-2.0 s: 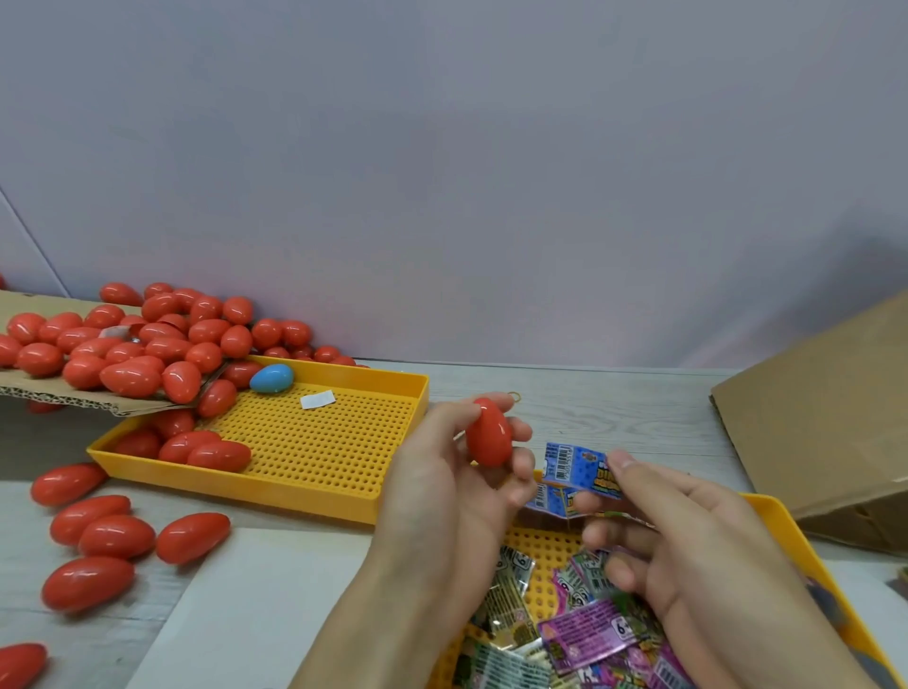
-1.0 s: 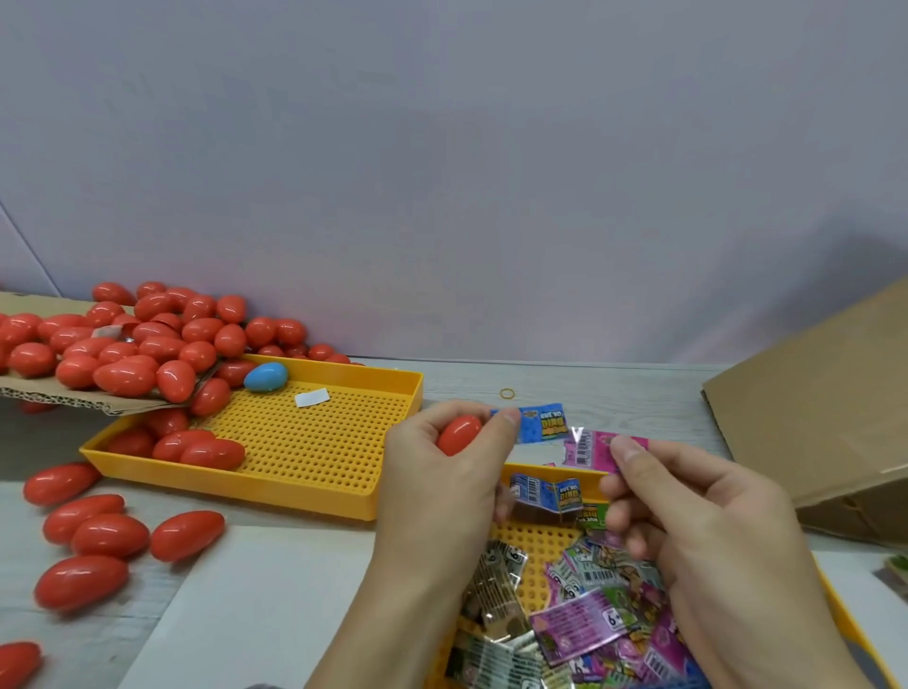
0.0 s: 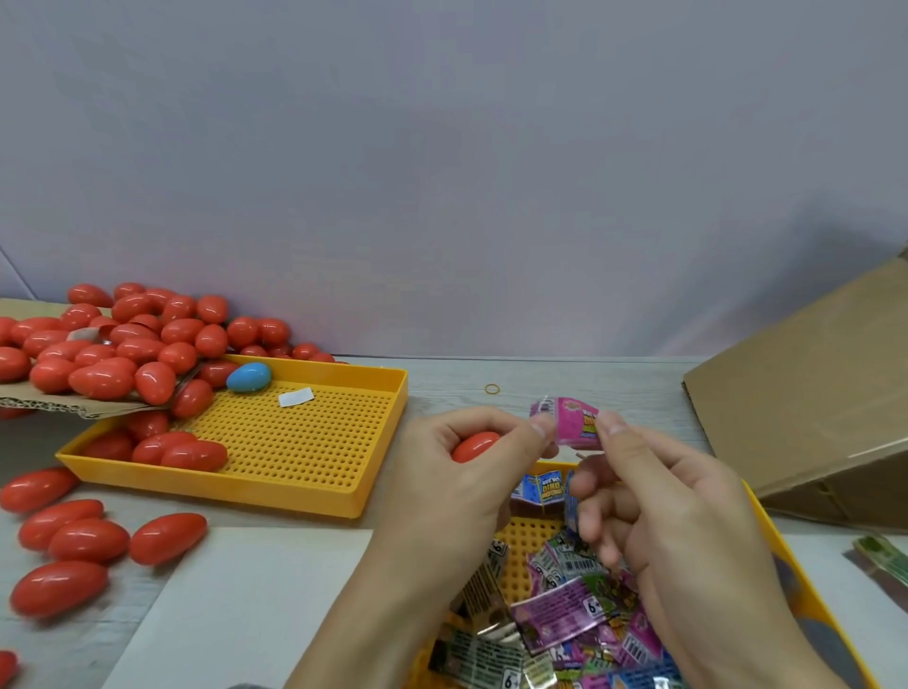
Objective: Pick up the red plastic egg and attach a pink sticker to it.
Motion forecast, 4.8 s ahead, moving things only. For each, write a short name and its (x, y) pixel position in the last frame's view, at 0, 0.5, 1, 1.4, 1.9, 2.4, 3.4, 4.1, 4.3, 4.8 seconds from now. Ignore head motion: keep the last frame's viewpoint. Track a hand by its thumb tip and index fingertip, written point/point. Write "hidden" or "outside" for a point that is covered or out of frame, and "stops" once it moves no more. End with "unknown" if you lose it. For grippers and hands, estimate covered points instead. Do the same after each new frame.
red plastic egg: (477, 448) (479, 449) (477, 450) (491, 458) (485, 451) (488, 450) (521, 430) (552, 439) (540, 438) (537, 436)
pink sticker sleeve: (567, 422) (566, 416) (554, 433) (582, 447) (582, 444) (581, 437) (596, 413) (585, 417) (572, 418) (569, 422)
left hand: (566, 413)/(556, 456) (561, 420)/(559, 455) (552, 420)/(558, 458) (572, 439)/(563, 476) (585, 427)/(558, 457) (599, 438)/(557, 453) (550, 455)/(547, 424) (591, 452)/(572, 417) (572, 442)/(548, 406) (570, 454)/(538, 404)
right hand: (586, 412)/(560, 455) (586, 443)/(564, 408) (572, 464)/(545, 413) (585, 453)/(558, 448) (611, 443)/(588, 448) (607, 441)/(571, 439) (632, 419)/(611, 404) (609, 419)/(598, 409) (594, 429)/(584, 418) (570, 439)/(576, 410)

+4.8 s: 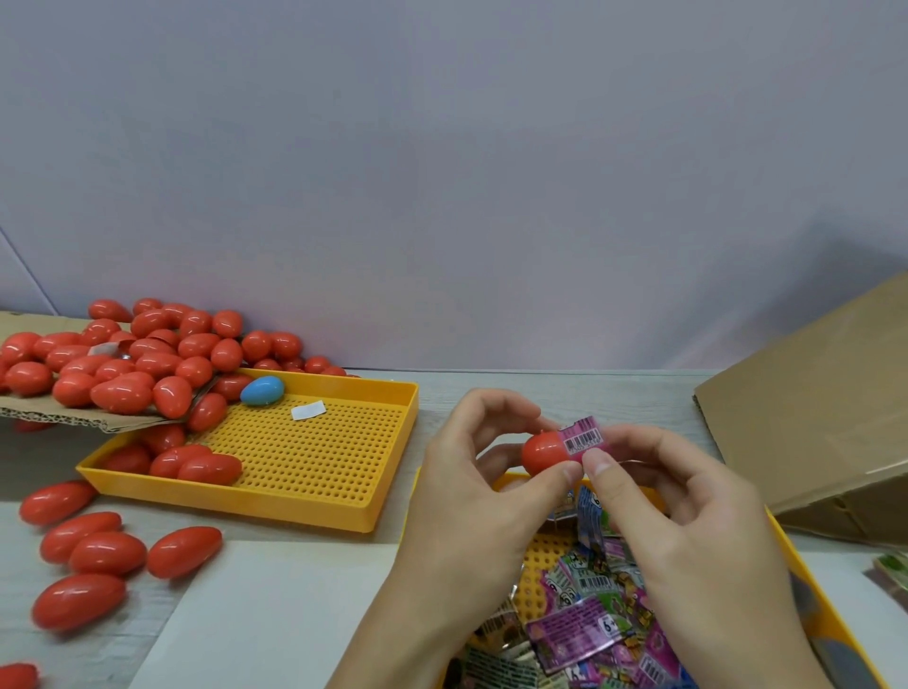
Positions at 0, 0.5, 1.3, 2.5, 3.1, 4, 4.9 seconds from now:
red plastic egg: (549, 452) (551, 457) (551, 455) (566, 462) (561, 465) (557, 470) (568, 476)
pink sticker sleeve: (582, 438) (586, 450) (592, 448) (598, 460) (587, 459) (584, 457) (577, 468)
left hand: (583, 470)/(550, 419) (587, 484)/(552, 424) (596, 485)/(554, 420) (599, 482)/(577, 434) (594, 475)/(590, 443) (595, 477)/(571, 452) (565, 432)/(597, 449)
right hand: (583, 455)/(589, 426) (590, 448)/(595, 425) (615, 449)/(600, 423) (617, 447)/(604, 422) (586, 453)/(582, 440) (546, 500)/(572, 437) (534, 503)/(566, 404)

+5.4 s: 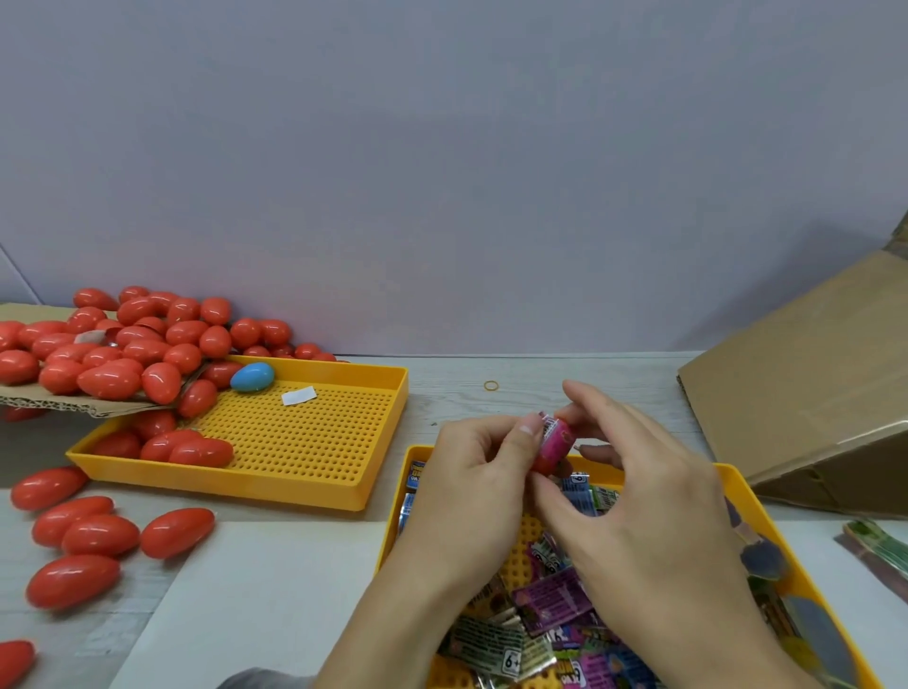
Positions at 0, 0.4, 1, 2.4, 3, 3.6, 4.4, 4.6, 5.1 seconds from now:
red plastic egg: (552, 446) (551, 441) (540, 437) (569, 436) (544, 435) (551, 425) (558, 421) (554, 425) (593, 422)
pink sticker sleeve: (555, 442) (554, 437) (546, 430) (568, 439) (547, 428) (554, 418) (558, 423) (556, 420) (585, 414)
left hand: (536, 409)/(586, 428) (552, 405)/(607, 439) (534, 399)/(585, 434) (579, 403)/(584, 426) (526, 410)/(596, 457) (541, 418)/(574, 429) (546, 408)/(570, 428) (560, 410)/(567, 430) (546, 391)/(560, 424)
right hand: (519, 480)/(543, 375) (525, 492)/(550, 387) (510, 476)/(531, 386) (528, 461)/(537, 401) (506, 480)/(533, 391) (538, 459)/(549, 388) (542, 451)/(547, 389) (538, 454)/(555, 389) (575, 410)/(579, 413)

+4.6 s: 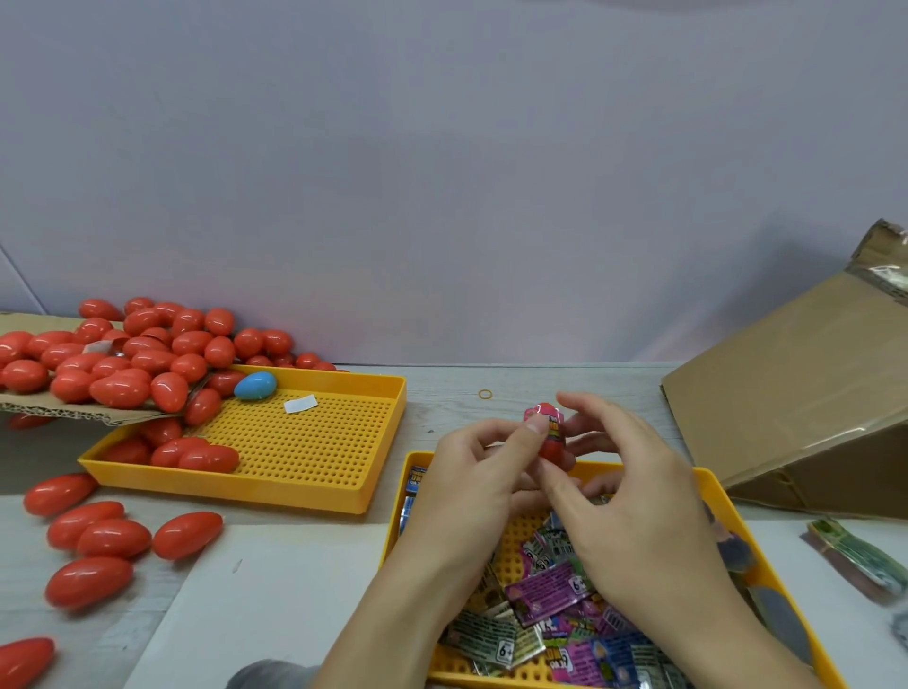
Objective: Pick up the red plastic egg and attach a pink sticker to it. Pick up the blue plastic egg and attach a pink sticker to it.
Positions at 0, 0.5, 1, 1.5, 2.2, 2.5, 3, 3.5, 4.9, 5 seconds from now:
red plastic egg: (545, 432) (580, 429) outside hidden hidden hidden hidden hidden hidden hidden
blue plastic egg: (255, 386) (255, 386) (255, 386) (255, 386) (342, 376) (383, 371) (447, 410) (448, 401) (475, 438) (485, 439)
pink sticker sleeve: (546, 428) (572, 422) outside hidden hidden hidden hidden hidden hidden hidden
pink sticker sleeve: (546, 592) (546, 592) (546, 592) (546, 592) (546, 592) (546, 592) (546, 592) (537, 592) (549, 450) (558, 445)
left hand: (550, 418)/(557, 437) (536, 401)/(550, 431) (500, 411)/(533, 441) (459, 396)/(477, 415) (274, 373)/(273, 368) (366, 337)/(374, 345) (444, 384)/(453, 384) (452, 382)/(457, 368) (504, 431)/(511, 405) (546, 434)/(542, 427)
right hand: (529, 459)/(546, 399) (564, 419)/(567, 421) outside/(849, 263) (536, 489)/(516, 514) (526, 493)/(511, 515) (532, 483)/(513, 502) (524, 500)/(505, 512) (506, 636)/(506, 571) (549, 427)/(540, 440) (553, 418)/(538, 431)

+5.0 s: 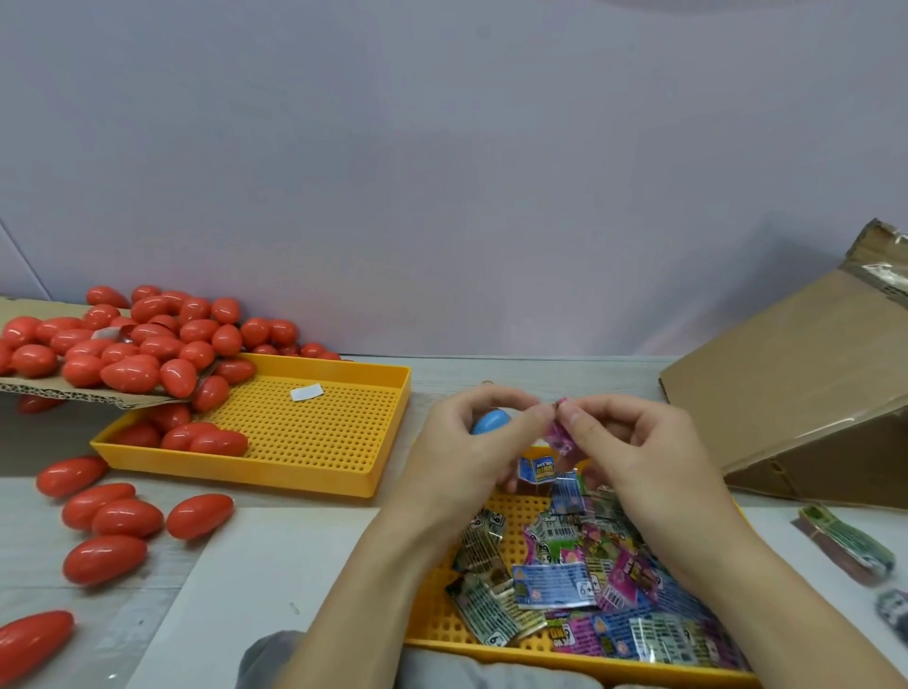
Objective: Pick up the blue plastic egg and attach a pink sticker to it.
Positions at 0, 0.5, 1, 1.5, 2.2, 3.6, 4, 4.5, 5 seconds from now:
blue plastic egg: (492, 425) (483, 420) (497, 430) (487, 422) (495, 427) (516, 401) (531, 415) stops
pink sticker sleeve: (562, 432) (556, 421) (560, 433) (545, 428) (554, 431) (564, 408) (567, 395) (547, 404) (553, 414)
left hand: (551, 419)/(547, 414) (543, 407)/(544, 417) (563, 406)/(566, 420) (531, 405)/(542, 411) (543, 412)/(549, 422) (532, 401)/(513, 379) (521, 399)/(524, 402) (543, 406)/(536, 397) (557, 438)/(539, 396)
right hand: (558, 405)/(543, 418) (567, 405)/(554, 411) (565, 404)/(536, 410) (555, 428)/(550, 460) (559, 402)/(537, 446) (570, 395)/(561, 399) (575, 395)/(570, 386) (556, 409)/(550, 396) (568, 394)/(550, 400)

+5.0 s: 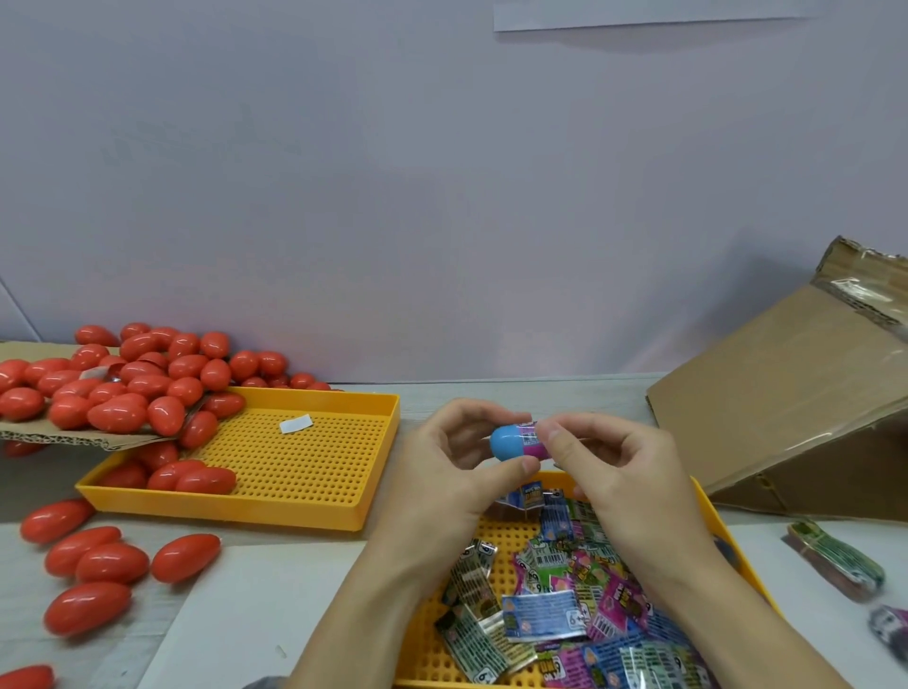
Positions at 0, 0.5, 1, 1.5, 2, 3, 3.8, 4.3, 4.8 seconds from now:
left hand: (541, 463)/(521, 423) (537, 459)/(516, 414) (537, 453)/(522, 410) (542, 457)/(534, 422) (546, 468)/(536, 429) (548, 471)/(538, 435) (524, 439)/(519, 411) (536, 440)/(522, 418) (532, 446)/(518, 425)
right hand: (548, 420)/(531, 426) (547, 422)/(535, 429) (547, 421)/(531, 425) (555, 421)/(534, 428) (555, 421)/(523, 438) (548, 425)/(520, 437) (516, 455)/(523, 415) (503, 470)/(520, 419) (500, 470)/(517, 418)

